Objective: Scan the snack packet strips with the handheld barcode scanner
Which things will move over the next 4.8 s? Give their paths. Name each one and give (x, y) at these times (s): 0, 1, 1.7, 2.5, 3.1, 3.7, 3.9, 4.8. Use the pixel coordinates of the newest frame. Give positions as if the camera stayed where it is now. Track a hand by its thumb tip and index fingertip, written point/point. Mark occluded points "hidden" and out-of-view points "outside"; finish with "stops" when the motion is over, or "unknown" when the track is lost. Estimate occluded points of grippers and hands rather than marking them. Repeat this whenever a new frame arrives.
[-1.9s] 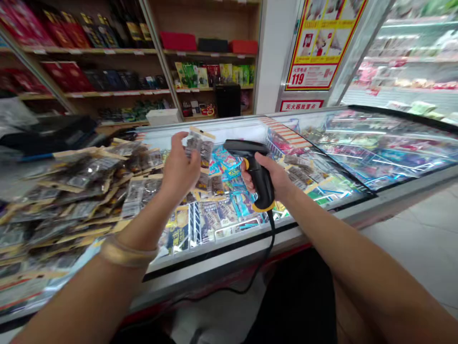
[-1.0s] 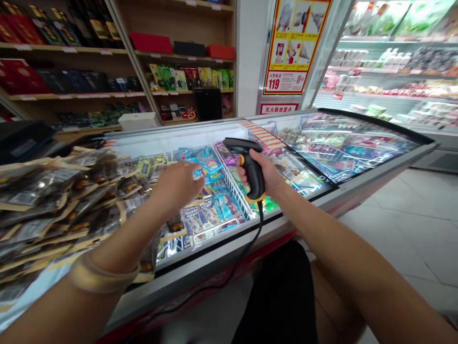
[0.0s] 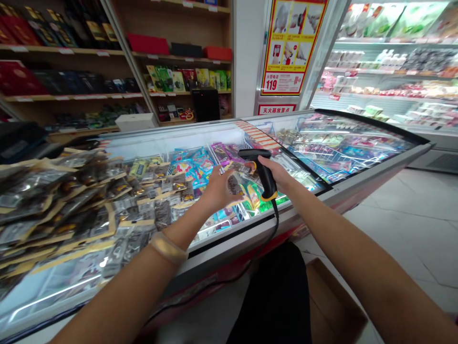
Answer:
black and yellow barcode scanner: (263, 172) (240, 188) (234, 181) (194, 188) (224, 172) (268, 168) (268, 170) (257, 186)
clear and tan snack packet strip: (238, 178) (206, 174) (198, 168) (136, 181) hidden hidden hidden hidden
clear and tan snack packet strip: hidden hidden hidden (227, 175) (232, 172) (237, 169) (237, 168) (215, 170)
left hand: (241, 200)/(234, 171) (210, 181)/(206, 183) (199, 172)/(194, 164) (144, 182)/(149, 178) (185, 208)/(188, 188) (243, 169)/(223, 166) (244, 174)/(223, 164) (220, 174)/(218, 170)
right hand: (256, 155)/(251, 163) (237, 174)/(232, 187) (229, 162)/(224, 178) (187, 168)/(180, 184) (221, 153)/(214, 168) (267, 150)/(260, 164) (267, 151)/(259, 165) (252, 170)/(246, 182)

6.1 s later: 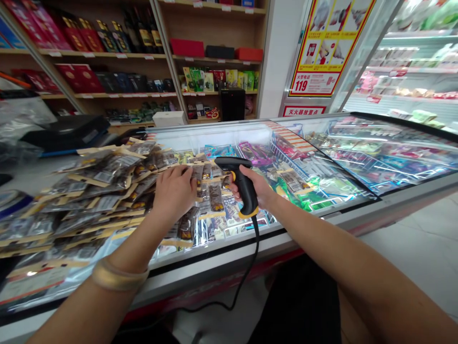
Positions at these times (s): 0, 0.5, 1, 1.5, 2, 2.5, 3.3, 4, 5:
black and yellow barcode scanner: (243, 183) (286, 166) (328, 173) (320, 173) (271, 174) (269, 182) (265, 176) (234, 172) (266, 173)
clear and tan snack packet strip: (292, 182) (293, 179) (294, 176) (279, 164) (228, 162) (226, 167) (206, 152) (172, 168) (167, 170)
left hand: (194, 180)/(195, 172) (228, 162)/(228, 152) (298, 178)/(274, 172) (275, 174)/(270, 167) (228, 172)/(221, 166) (229, 176)/(222, 170) (207, 162)/(193, 142) (186, 176)/(191, 170) (229, 176)/(225, 179)
right hand: (236, 164)/(232, 180) (289, 148)/(277, 162) (335, 157)/(320, 169) (326, 154)/(311, 168) (269, 153)/(259, 168) (267, 164)/(256, 179) (263, 156)/(255, 171) (230, 154)/(227, 167) (264, 156)/(257, 168)

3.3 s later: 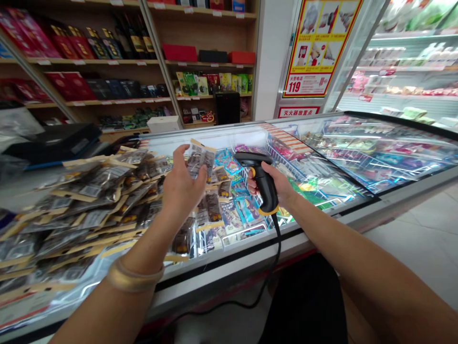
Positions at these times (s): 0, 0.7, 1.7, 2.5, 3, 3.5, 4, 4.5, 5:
black and yellow barcode scanner: (263, 181) (231, 177) (263, 177) (263, 177) (241, 183) (245, 183) (246, 186) (247, 186) (292, 166)
clear and tan snack packet strip: (200, 159) (165, 177) (160, 179) (160, 179) (171, 177) (194, 164) (205, 173) (205, 172) (253, 160)
left hand: (202, 168)/(186, 149) (181, 184)/(186, 177) (225, 183)/(221, 186) (206, 177)/(206, 166) (185, 179)/(164, 164) (197, 171)/(192, 166) (206, 179)/(202, 169) (206, 179)/(202, 171) (251, 162)/(242, 149)
right hand: (259, 160)/(252, 176) (226, 159)/(223, 173) (261, 159)/(254, 172) (261, 160)/(254, 173) (234, 163)/(231, 178) (241, 163)/(234, 179) (243, 168)/(237, 185) (241, 168)/(234, 185) (293, 149)/(282, 163)

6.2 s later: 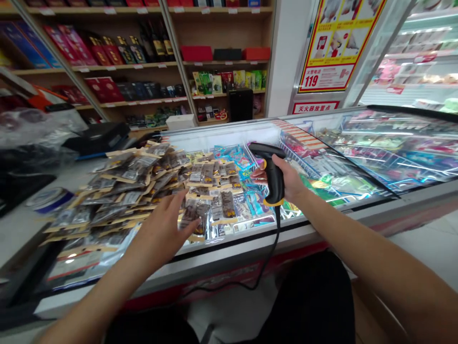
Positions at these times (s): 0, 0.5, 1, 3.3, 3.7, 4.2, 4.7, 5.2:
black and yellow barcode scanner: (273, 172) (244, 183) (245, 184) (313, 166) (316, 161) (247, 183) (258, 174) (259, 178)
clear and tan snack packet strip: (195, 215) (193, 212) (186, 172) hidden (279, 162) hidden hidden hidden
clear and tan snack packet strip: (223, 205) (223, 205) (223, 205) (223, 205) (223, 205) (223, 203) (218, 161) (225, 166)
left hand: (199, 216)/(189, 190) (200, 223)/(184, 195) (199, 180)/(196, 175) unknown
right hand: (271, 153)/(263, 168) (236, 161)/(231, 180) (237, 162)/(232, 180) (315, 148)/(308, 163) (323, 145)/(306, 158) (241, 162)/(238, 179) (258, 154)/(248, 172) (258, 160)/(249, 177)

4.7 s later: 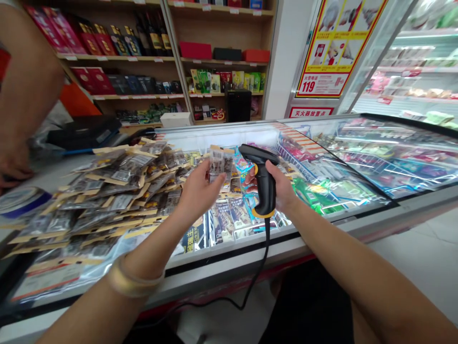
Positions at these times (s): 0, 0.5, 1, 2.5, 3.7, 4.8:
black and yellow barcode scanner: (264, 179) (266, 183) (263, 187) (321, 161) (254, 184) (264, 177)
clear and tan snack packet strip: (221, 163) (229, 168) (226, 169) (281, 167) hidden hidden
clear and tan snack packet strip: hidden hidden hidden hidden (212, 168) (222, 161)
left hand: (224, 177)/(222, 170) (230, 178)/(229, 174) (229, 178)/(229, 172) (245, 161)/(244, 150) (212, 178)/(208, 169) (222, 171)/(213, 151)
right hand: (265, 158)/(253, 175) (266, 164)/(255, 181) (262, 168)/(252, 186) (330, 148)/(312, 158) (255, 165)/(243, 181) (265, 158)/(254, 175)

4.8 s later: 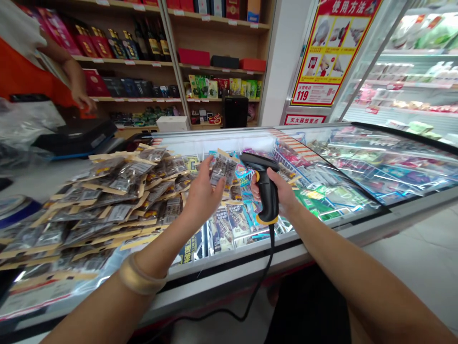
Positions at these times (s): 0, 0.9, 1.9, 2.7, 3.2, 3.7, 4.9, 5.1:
black and yellow barcode scanner: (266, 185) (303, 181) (247, 184) (241, 201) (248, 197) (314, 180) (250, 177) (258, 178)
clear and tan snack packet strip: (223, 168) (261, 179) hidden hidden hidden hidden hidden hidden
clear and tan snack packet strip: hidden hidden (207, 192) (205, 180) (205, 180) (258, 170) hidden hidden
clear and tan snack packet strip: hidden hidden hidden hidden hidden hidden (217, 189) (212, 176)
left hand: (224, 178)/(215, 158) (247, 182)/(250, 171) (204, 203)/(197, 200) (211, 188)/(207, 186) (211, 182)/(207, 181) (262, 166)/(249, 154) (225, 197)/(221, 188) (210, 175)/(209, 187)
right hand: (267, 167)/(256, 183) (307, 166)/(294, 178) (248, 166)/(238, 181) (238, 182)/(232, 199) (247, 177)/(237, 194) (317, 164)/(304, 176) (248, 158)/(241, 174) (257, 159)/(248, 174)

